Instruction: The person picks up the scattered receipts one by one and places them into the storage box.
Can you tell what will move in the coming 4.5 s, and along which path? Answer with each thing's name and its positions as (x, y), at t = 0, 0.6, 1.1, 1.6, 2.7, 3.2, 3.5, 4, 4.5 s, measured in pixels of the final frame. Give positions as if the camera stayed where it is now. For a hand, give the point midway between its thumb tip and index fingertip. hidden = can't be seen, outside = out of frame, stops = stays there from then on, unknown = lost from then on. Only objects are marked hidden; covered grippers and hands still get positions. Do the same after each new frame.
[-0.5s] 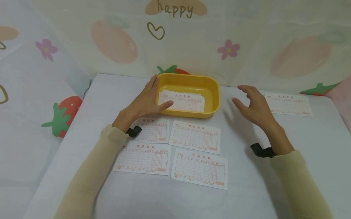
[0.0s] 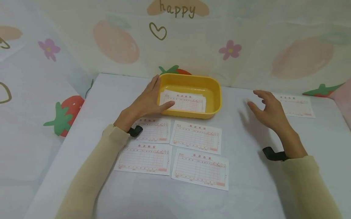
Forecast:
right hand: (244, 99) (265, 96) (284, 97) (295, 102) (285, 106) (285, 105) (285, 105) (287, 102) (293, 106)

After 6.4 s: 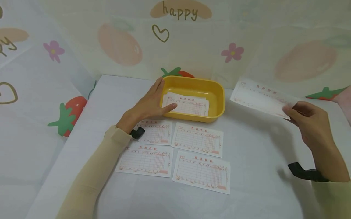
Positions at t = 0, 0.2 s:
white receipt with red print: (263, 99) (252, 98)
right hand: (275, 108) (264, 104)

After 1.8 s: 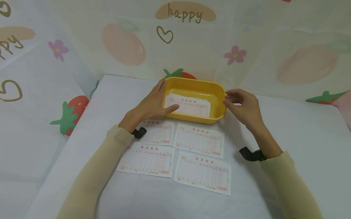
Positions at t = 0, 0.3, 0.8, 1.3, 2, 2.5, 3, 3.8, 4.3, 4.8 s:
white receipt with red print: (199, 140) (199, 140) (199, 140) (199, 140) (199, 140) (199, 140) (199, 139) (200, 137) (200, 136) (208, 125)
right hand: (219, 98) (223, 103) (225, 117) (215, 131) (211, 140) (211, 140) (210, 140) (212, 140) (217, 137) (225, 123)

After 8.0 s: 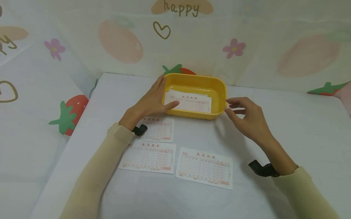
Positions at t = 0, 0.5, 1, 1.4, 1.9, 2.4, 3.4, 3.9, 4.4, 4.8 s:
white receipt with red print: (205, 168) (205, 168) (205, 168) (205, 168) (205, 168) (204, 167) (207, 158) (213, 146) (220, 135) (221, 115)
right hand: (220, 106) (218, 130) (215, 151) (214, 158) (215, 161) (214, 163) (220, 155) (226, 146) (233, 130) (235, 109)

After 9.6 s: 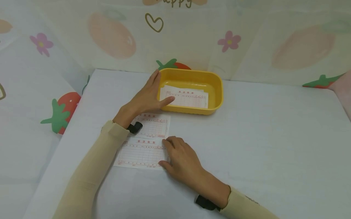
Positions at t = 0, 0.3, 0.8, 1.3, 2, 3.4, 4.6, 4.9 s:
white receipt with red print: (143, 153) (143, 153) (142, 158) (154, 151) (172, 134) (203, 87) (190, 99) (190, 99)
right hand: (161, 149) (161, 150) (158, 151) (169, 143) (191, 127) (218, 86) (213, 85) (212, 86)

